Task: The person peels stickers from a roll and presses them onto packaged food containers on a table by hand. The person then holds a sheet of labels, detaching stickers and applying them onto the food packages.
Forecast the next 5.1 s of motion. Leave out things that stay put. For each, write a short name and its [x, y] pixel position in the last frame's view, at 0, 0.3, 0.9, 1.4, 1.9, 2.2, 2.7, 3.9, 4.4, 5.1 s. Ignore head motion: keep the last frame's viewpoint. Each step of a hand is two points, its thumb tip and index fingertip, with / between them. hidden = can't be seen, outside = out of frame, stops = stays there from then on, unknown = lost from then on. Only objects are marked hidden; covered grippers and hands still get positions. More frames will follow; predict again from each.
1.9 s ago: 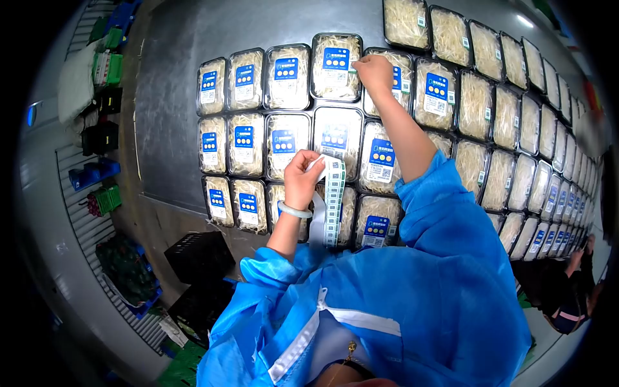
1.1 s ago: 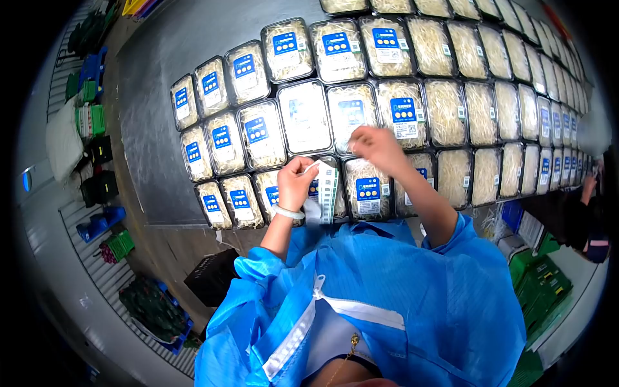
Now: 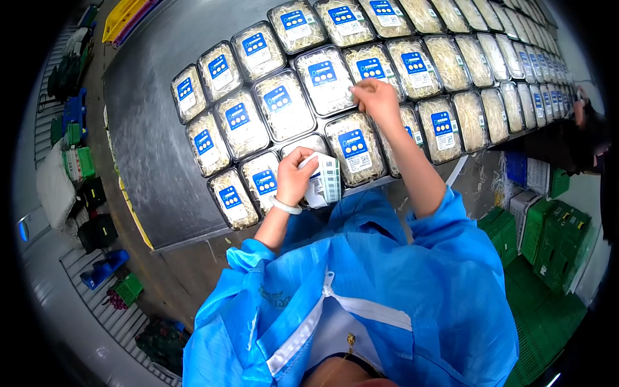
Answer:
strip of green-and-white QR stickers: [328, 176] [315, 184] [334, 192] [328, 195] [298, 207] [293, 209] [282, 212] [274, 214] [270, 218] [243, 217]
left hand: [318, 159]/[316, 158] [301, 174]/[298, 174] [324, 184]/[321, 182] [318, 187]/[317, 187] [293, 197]/[290, 196] [287, 199]/[285, 199] [275, 204]/[272, 205] [266, 209]/[263, 209] [266, 211]/[265, 204] [235, 211]/[230, 208]
right hand: [352, 91]/[352, 90] [344, 74]/[349, 75] [349, 180]/[354, 176] [374, 148]/[387, 151] [330, 171]/[333, 174] [327, 163]/[334, 166] [337, 173]/[348, 170] [326, 158]/[330, 152] [277, 213]/[279, 205] [279, 181]/[285, 173]

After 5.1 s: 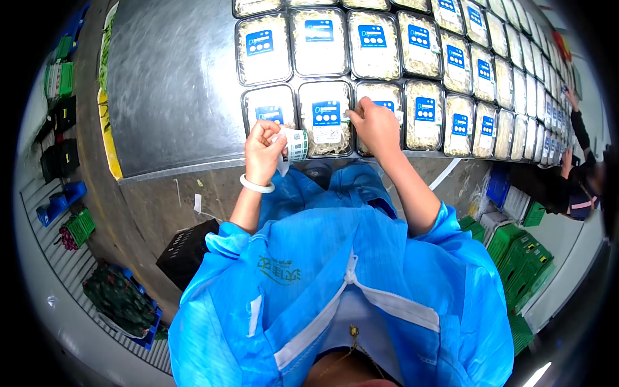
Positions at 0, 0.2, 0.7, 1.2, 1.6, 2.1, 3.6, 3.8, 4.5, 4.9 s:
strip of green-and-white QR stickers: [294, 145] [297, 149] [254, 155] [257, 157] [262, 152] [273, 140] [334, 95] [344, 84] [296, 75] [295, 59]
left hand: [285, 136]/[280, 129] [291, 145]/[295, 138] [244, 150]/[242, 148] [247, 152]/[245, 150] [251, 147]/[249, 142] [265, 127]/[262, 126] [322, 66]/[320, 60] [334, 57]/[335, 46] [276, 56]/[275, 54] [280, 40]/[279, 40]
right hand: [352, 116]/[361, 110] [310, 153]/[309, 135] [285, 122]/[289, 130] [285, 120]/[287, 126] [286, 118]/[299, 111] [333, 64]/[335, 69] [394, 46]/[402, 54] [373, 36]/[373, 38] outside outside

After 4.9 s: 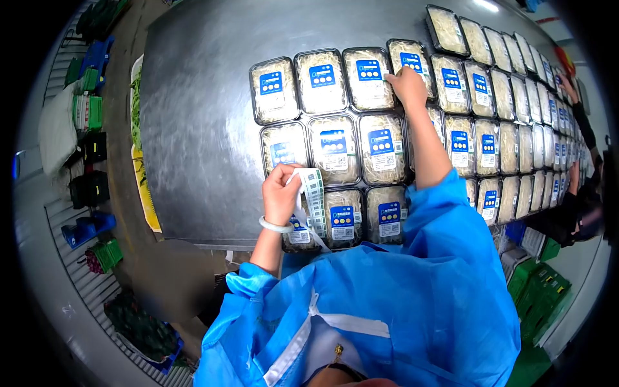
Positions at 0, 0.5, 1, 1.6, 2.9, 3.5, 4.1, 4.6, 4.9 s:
strip of green-and-white QR stickers: [312, 192] [312, 184] [301, 181] [292, 189] [286, 185] [269, 194] [265, 206] stops
left hand: [300, 173]/[299, 174] [303, 171]/[301, 171] [289, 171]/[289, 171] [280, 174]/[281, 174] [276, 175]/[276, 175] [258, 181]/[255, 182] [258, 197]/[257, 196] [261, 201]/[257, 201] [264, 199]/[262, 197]
right hand: [385, 77]/[398, 79] [321, 157]/[321, 148] [305, 120]/[308, 121] [341, 78]/[345, 80] [285, 142]/[292, 139] [268, 114]/[277, 110] [301, 156]/[305, 161] [289, 172]/[298, 173] [302, 158]/[307, 160]

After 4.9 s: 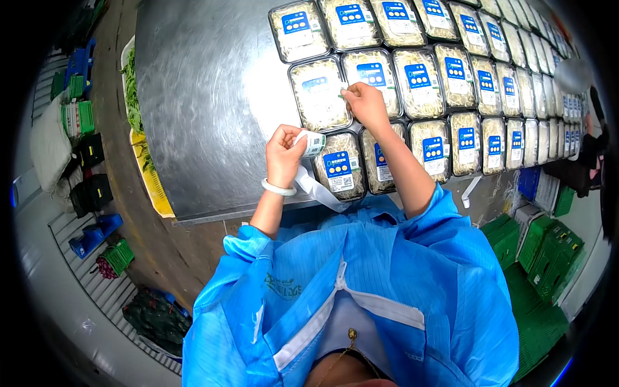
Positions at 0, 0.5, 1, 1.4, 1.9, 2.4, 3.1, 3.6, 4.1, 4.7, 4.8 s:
strip of green-and-white QR stickers: [312, 144] [312, 146] [376, 154] [400, 164] [455, 179] [392, 229] [348, 231] [258, 194] [259, 151] stops
left hand: [305, 137]/[302, 134] [308, 141]/[306, 132] [337, 141]/[332, 139] [371, 150]/[372, 141] [452, 188]/[443, 155] [369, 226]/[367, 213] [270, 237]/[267, 227] [247, 195]/[251, 191] [256, 197]/[253, 190] [425, 252]/[425, 249] [444, 259]/[444, 258]
right hand: [341, 92]/[345, 95] [325, 102]/[336, 100] [389, 155]/[381, 156] [420, 170]/[411, 167] [472, 181]/[460, 177] [418, 244]/[416, 240] [351, 253]/[353, 247] [344, 267]/[348, 256] [398, 276]/[403, 270] [456, 290]/[454, 289] [465, 297]/[462, 298]

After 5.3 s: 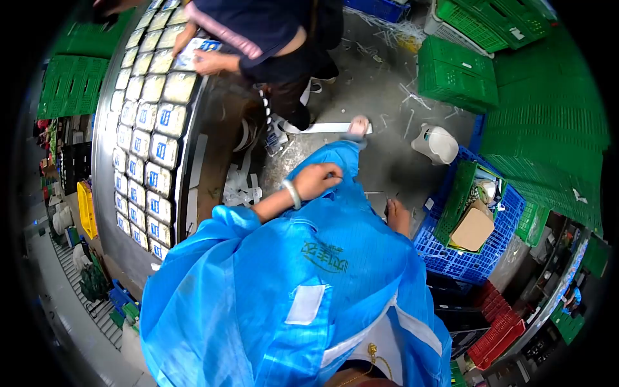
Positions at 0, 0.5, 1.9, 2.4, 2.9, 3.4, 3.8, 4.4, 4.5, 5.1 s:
left hand: [339, 183]/[339, 177] outside unknown
right hand: [388, 201]/[386, 209] outside unknown

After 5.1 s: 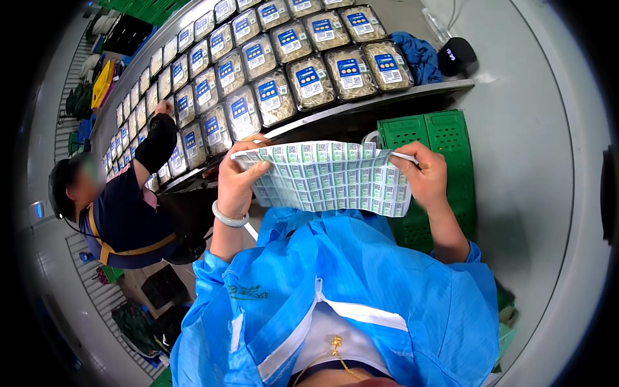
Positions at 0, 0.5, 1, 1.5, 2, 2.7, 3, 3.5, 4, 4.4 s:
large sheet of green labels: [327, 176] [286, 171] [258, 170] [278, 126] [262, 93] [257, 89] [255, 81] [265, 63] [266, 55] [260, 44]
left hand: [269, 163]/[261, 151] [241, 153]/[236, 148] [229, 144]/[227, 139] [240, 103]/[239, 101] [220, 84]/[219, 84] [213, 90]/[213, 90] [213, 84]/[214, 85] [227, 64]/[226, 65] [230, 58]/[229, 60] [229, 48]/[227, 50]
right hand: [391, 158]/[396, 156] [335, 155]/[336, 112] [284, 151]/[278, 136] [298, 100]/[302, 91] [381, 47]/[386, 50] [356, 15]/[358, 14] [350, 14]/[355, 11] outside outside [272, 3]/outside

